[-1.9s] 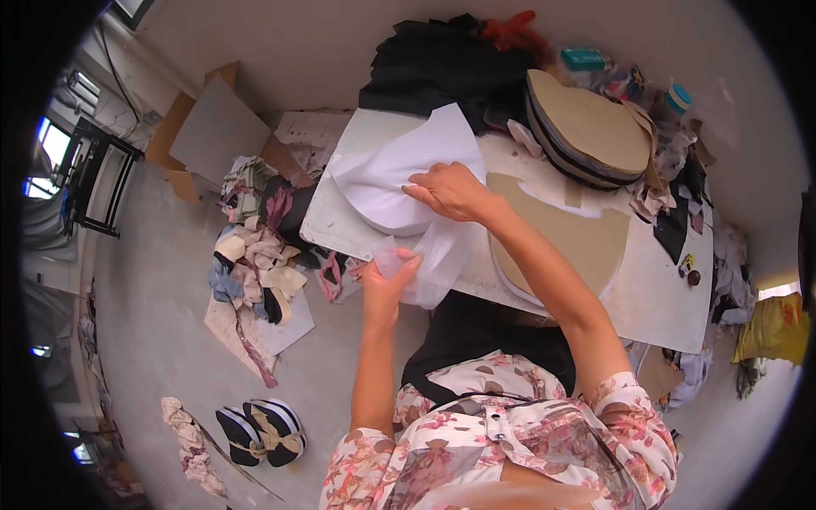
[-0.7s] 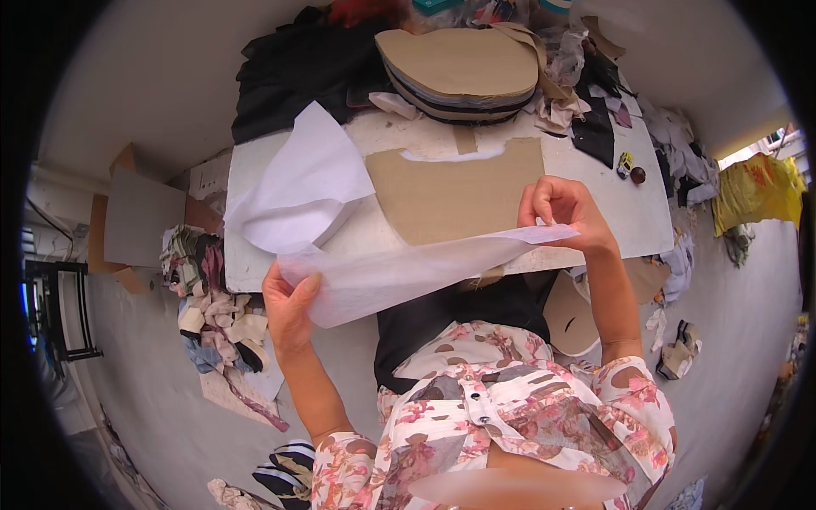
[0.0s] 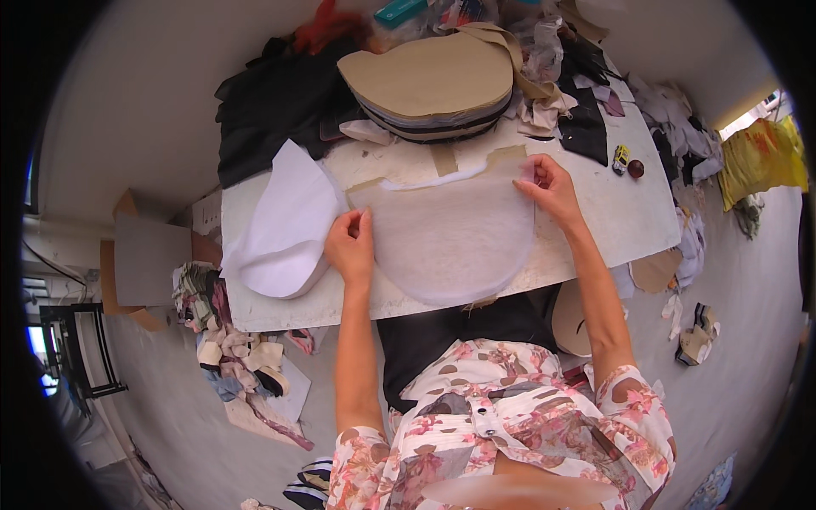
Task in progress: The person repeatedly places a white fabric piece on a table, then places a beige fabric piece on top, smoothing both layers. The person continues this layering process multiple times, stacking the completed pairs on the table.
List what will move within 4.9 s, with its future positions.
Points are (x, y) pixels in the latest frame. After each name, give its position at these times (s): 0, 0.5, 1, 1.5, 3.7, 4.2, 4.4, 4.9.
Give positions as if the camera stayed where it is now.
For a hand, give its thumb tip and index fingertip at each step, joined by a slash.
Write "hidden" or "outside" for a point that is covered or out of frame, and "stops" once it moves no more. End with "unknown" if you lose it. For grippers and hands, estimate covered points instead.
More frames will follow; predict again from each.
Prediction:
beige fabric piece: (431, 74) (431, 74) (431, 74) (431, 74) (444, 242) (449, 234) stops
left hand: (366, 212)/(361, 217) (363, 210)/(358, 216) (402, 214)/(375, 184) (409, 217)/(382, 186) (329, 220)/(338, 209) (368, 198)/(361, 203) (367, 204)/(350, 194) (425, 241)/(399, 196)
right hand: (517, 185)/(521, 169) (511, 180)/(519, 157) (488, 201)/(494, 155) (478, 161)/(484, 137) (538, 174)/(525, 171) (507, 171)/(523, 168) (506, 174)/(520, 157) (475, 216)/(478, 171)

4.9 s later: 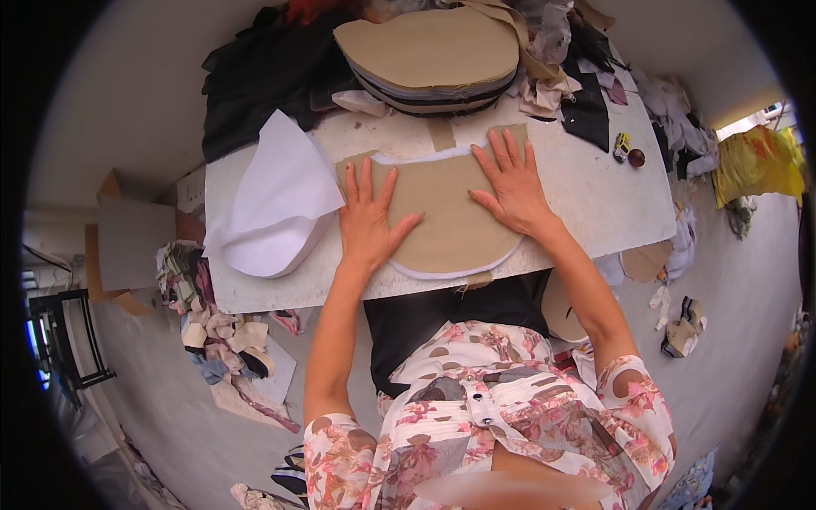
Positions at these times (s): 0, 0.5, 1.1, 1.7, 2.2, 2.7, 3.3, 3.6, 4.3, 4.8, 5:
sheer white fabric piece: (277, 198) (277, 198) (260, 216) (271, 206) (347, 74) (375, 201) (396, 276) (438, 252) (449, 210) stops
left hand: (418, 218)/(392, 171) (368, 243)/(358, 232) (243, 259)/(229, 253) (246, 241)/(227, 235) (244, 249)/(222, 243) (312, 229)/(307, 206) (296, 284)/(296, 279) (340, 209)/(347, 210) (360, 182)/(352, 188) (408, 198)/(391, 160) (410, 204)/(391, 165)
right hand: (472, 194)/(477, 148) (360, 210)/(341, 190) (247, 207)/(243, 200) (263, 213)/(268, 210) (380, 8)/(365, 16) (366, 268)/(353, 259) (512, 231)/(511, 220) (533, 183)/(533, 178) (512, 152)/(522, 152) (478, 185)/(484, 139) (477, 188)/(480, 146)

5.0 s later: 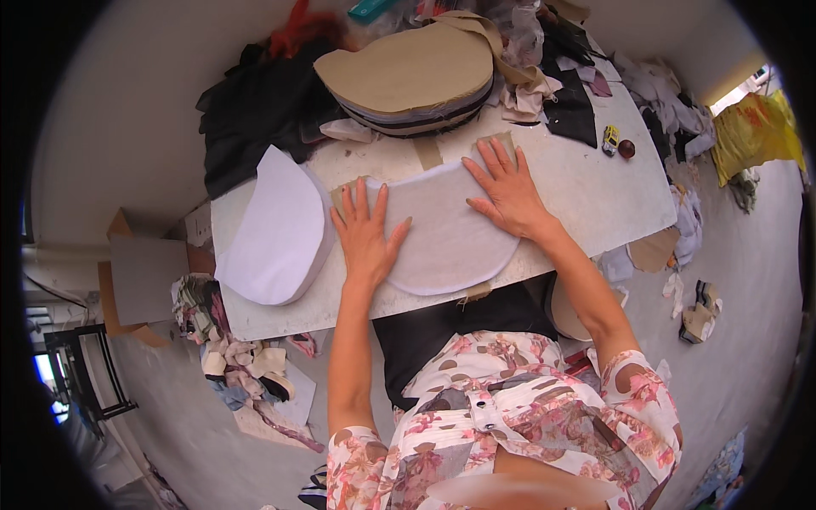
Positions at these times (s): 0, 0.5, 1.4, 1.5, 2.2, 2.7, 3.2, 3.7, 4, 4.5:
beige fabric piece: (409, 69) (407, 68) (382, 145) (374, 149) (427, 249) (434, 230) (435, 230) (438, 228) (428, 233) (425, 231)
left hand: (406, 225)/(384, 189) (379, 202)/(363, 180) (325, 147)/(318, 136) (300, 156)/(299, 145) (308, 237)/(316, 221) (352, 201)/(350, 212) (357, 203)/(339, 202) (359, 204)/(338, 199) (359, 205)/(337, 196) (361, 206)/(332, 190)
right hand: (469, 203)/(468, 161) (396, 95)/(400, 89) (440, 90)/(434, 87) (473, 81)/(466, 70) (539, 156)/(522, 150) (498, 155)/(504, 146) (494, 157)/(507, 149) (495, 159)/(509, 146) (467, 203)/(464, 184) (503, 226)/(494, 209)

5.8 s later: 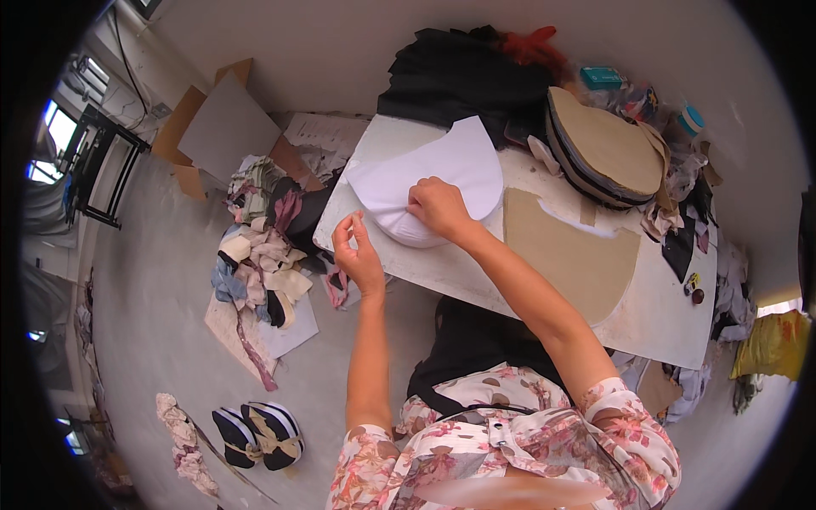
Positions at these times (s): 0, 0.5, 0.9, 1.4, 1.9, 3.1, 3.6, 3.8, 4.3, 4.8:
sheer white fabric piece: (431, 178) (424, 185) (451, 226) (454, 265) (533, 296) (553, 271) (551, 270) (552, 269) (548, 270) (557, 271)
left hand: (357, 219)/(357, 214) (383, 211)/(366, 191) (374, 240)/(427, 222) (428, 276)/(423, 264) (460, 251)/(461, 243) (504, 207)/(496, 205) (511, 203)/(500, 204) (517, 197)/(510, 205) (503, 200)/(496, 201) (541, 262)/(547, 224)
right hand: (410, 208)/(413, 204) (461, 155)/(454, 159) (472, 259)/(476, 252) (496, 248)/(484, 233) (629, 290)/(636, 285) (619, 254)/(625, 254) (573, 269)/(580, 236) stops

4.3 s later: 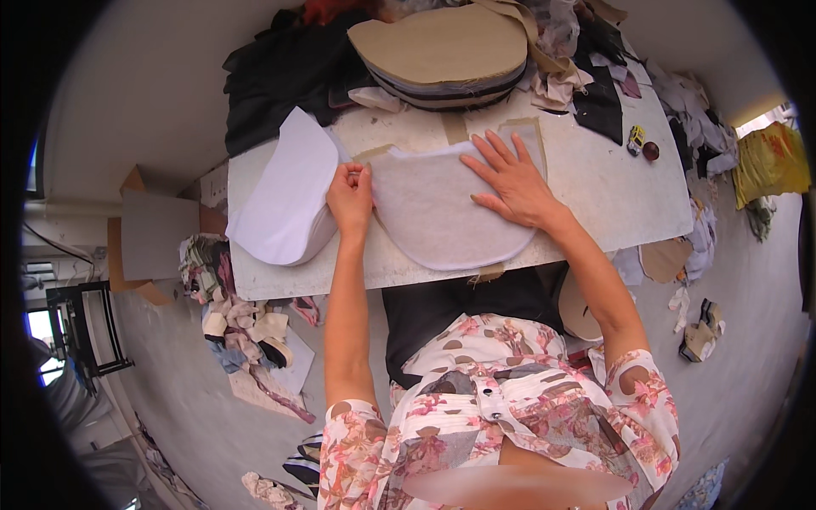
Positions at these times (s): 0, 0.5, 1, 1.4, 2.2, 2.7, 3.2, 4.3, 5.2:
beige fabric piece: (442, 43) (442, 43) (442, 43) (442, 43) (442, 43) (442, 43) (442, 43) (430, 66) (430, 154)
left hand: (368, 168)/(364, 171) (437, 206)/(421, 165) (394, 195)/(371, 168) (367, 188)/(358, 179) (369, 168)/(364, 170) (364, 166)/(359, 166) (422, 194)/(404, 160) (370, 109)/(393, 104) (308, 154)/(317, 144)
right hand: (474, 197)/(467, 157) (474, 197)/(468, 157) (580, 135)/(576, 111) (549, 161)/(545, 148) (532, 170)/(529, 159) (534, 169)/(532, 159) (495, 189)/(493, 148) (437, 126)/(436, 119) (553, 93)/(536, 90)

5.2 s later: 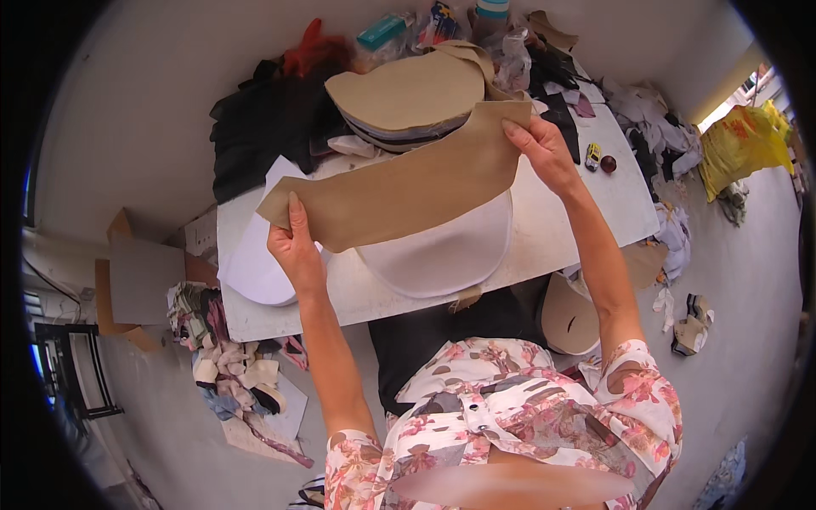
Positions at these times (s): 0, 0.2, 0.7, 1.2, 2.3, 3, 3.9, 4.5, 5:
beige fabric piece: (402, 191) (418, 226) (426, 235) (432, 235) (412, 230) stops
sheer white fabric piece: (255, 255) (255, 255) (255, 255) (255, 255) (255, 255) (260, 251) (343, 280) (343, 332) (425, 280)
left hand: (294, 198)/(301, 189) (304, 220)/(313, 208) (336, 212)/(343, 210) (355, 207)/(346, 218) (372, 242)/(357, 225) (262, 282)/(244, 278) (333, 314)/(393, 267) (347, 348)/(336, 344) (337, 258)/(342, 260)
right hand: (505, 125)/(491, 125) (523, 150)/(505, 153) (504, 167)/(494, 178) (491, 173)/(504, 178) (391, 204)/(388, 190) (286, 257)/(291, 256) (421, 298)/(416, 292) (400, 291)/(378, 279) (503, 210)/(506, 204)

